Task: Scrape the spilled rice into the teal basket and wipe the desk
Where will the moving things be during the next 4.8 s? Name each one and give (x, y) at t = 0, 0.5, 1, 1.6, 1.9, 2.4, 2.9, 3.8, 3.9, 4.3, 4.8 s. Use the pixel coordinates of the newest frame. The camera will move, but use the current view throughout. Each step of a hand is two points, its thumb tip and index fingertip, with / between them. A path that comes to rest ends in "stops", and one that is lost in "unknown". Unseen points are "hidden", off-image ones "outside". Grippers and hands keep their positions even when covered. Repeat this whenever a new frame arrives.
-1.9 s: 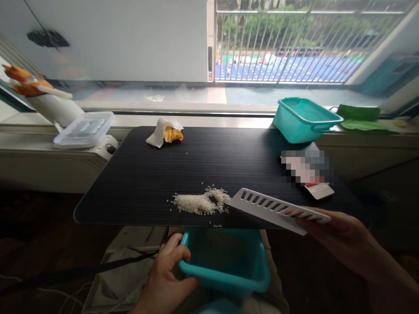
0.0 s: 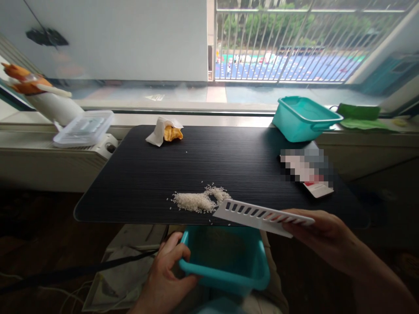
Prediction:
white slotted plastic scraper: (262, 215) (275, 197) (278, 221) (269, 226) (281, 190) (284, 220) (279, 233) (276, 214) (276, 219) (269, 220) (265, 205)
right hand: (280, 225)/(267, 221) (295, 211)/(285, 204) (300, 226)/(287, 220) (294, 233)/(280, 227) (297, 205)/(287, 197) (307, 233)/(293, 223) (303, 238)/(289, 230) (297, 226)/(284, 216) (299, 228)/(285, 220) (289, 225)/(276, 219) (283, 218)/(272, 211)

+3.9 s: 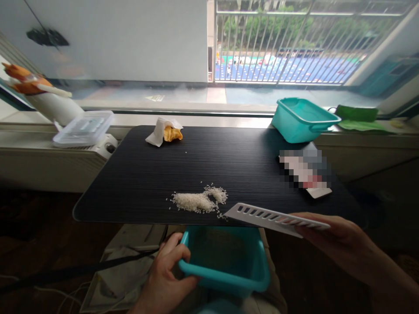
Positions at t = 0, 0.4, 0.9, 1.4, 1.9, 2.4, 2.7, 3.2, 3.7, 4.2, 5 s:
white slotted plastic scraper: (275, 219) (267, 220) (264, 205) (251, 228) (239, 220) (240, 218) (235, 220) (233, 211) (226, 210) (229, 216) (223, 215)
teal plastic basket: (225, 259) (224, 261) (222, 260) (217, 261) (213, 256) (208, 252) (210, 254) (210, 254) (203, 253) stops
right hand: (298, 228)/(284, 220) (287, 225)/(274, 219) (281, 218)/(270, 211) (272, 233)/(258, 229) (261, 230)/(246, 223) (256, 218)/(244, 218) (254, 219)/(242, 221) (249, 214)/(236, 215) (241, 211)/(231, 213) (248, 219)/(237, 219) (241, 216)/(231, 217)

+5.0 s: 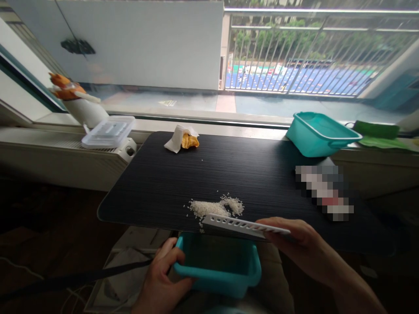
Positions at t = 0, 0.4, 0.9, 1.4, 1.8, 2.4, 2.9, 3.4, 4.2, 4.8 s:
white slotted plastic scraper: (244, 228) (265, 230) (284, 221) (301, 237) (295, 186) (223, 151) (216, 183) (170, 206) (290, 230) (329, 256)
teal plastic basket: (217, 263) (219, 264) (242, 273) (246, 274) (247, 274) (247, 269) (239, 263) (232, 261) (250, 275) (249, 273)
left hand: (185, 272)/(180, 272) (189, 272)/(184, 274) (204, 277)/(201, 275) (207, 278)/(206, 276) (207, 279)/(207, 277) (207, 281)/(205, 277) (201, 276)/(198, 271) (193, 289)/(192, 281) (211, 278)/(210, 277) (209, 278)/(210, 276)
right hand: (265, 231)/(252, 231) (286, 235)/(273, 231) (307, 229)/(294, 221) (331, 250)/(314, 239) (312, 200)/(302, 192) (238, 157)/(230, 156) (236, 182)/(219, 180) (191, 187)/(175, 194) (316, 234)/(300, 226) (357, 280)/(336, 263)

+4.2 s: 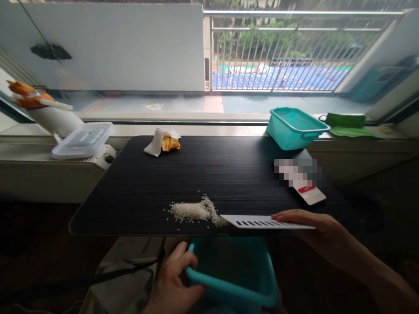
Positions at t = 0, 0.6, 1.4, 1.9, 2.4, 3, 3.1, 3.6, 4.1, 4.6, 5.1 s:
white slotted plastic scraper: (265, 222) (299, 243) (291, 231) (287, 235) (258, 208) (252, 225) (252, 230) (254, 219) (273, 207) (246, 212) (225, 210)
right hand: (288, 224)/(274, 217) (322, 263)/(306, 249) (311, 247)/(298, 236) (310, 249)/(296, 242) (277, 217)/(264, 211) (274, 230)/(260, 227) (273, 234)/(259, 230) (268, 226)/(256, 225) (291, 219)/(282, 211) (265, 217)/(252, 212) (249, 213)/(231, 210)

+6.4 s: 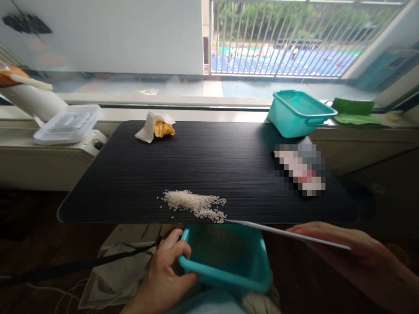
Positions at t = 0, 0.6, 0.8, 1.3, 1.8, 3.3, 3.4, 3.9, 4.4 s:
white slotted plastic scraper: (287, 234) (283, 234) (276, 206) (278, 215) (280, 225) (255, 223) (257, 224) (249, 226) (248, 224)
teal plastic basket: (225, 257) (222, 257) (223, 257) (224, 257) (224, 257) (218, 256) (219, 256) (220, 257) (213, 252)
left hand: (187, 267)/(185, 267) (184, 268)/(183, 269) (184, 268)/(184, 267) (185, 267)/(185, 264) (184, 270)/(183, 269) (181, 269)/(179, 268) (181, 268)/(179, 268) (183, 268)/(180, 269) (178, 264)/(173, 268)
right hand: (306, 242)/(290, 234) (304, 238)/(289, 232) (296, 220)/(286, 210) (300, 226)/(287, 221) (301, 232)/(286, 228) (270, 226)/(258, 225) (273, 227)/(260, 226) (269, 228)/(256, 227) (264, 225)/(252, 224)

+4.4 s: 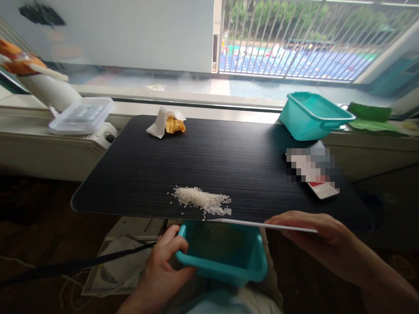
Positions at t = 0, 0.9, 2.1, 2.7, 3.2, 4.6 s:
white slotted plastic scraper: (262, 225) (267, 221) (272, 216) (264, 230) (254, 211) (255, 214)
right hand: (280, 228)/(266, 226) (283, 225)/(270, 223) (292, 225)/(278, 218) (284, 231)/(271, 228) (269, 217)/(257, 215) (276, 221)/(263, 218)

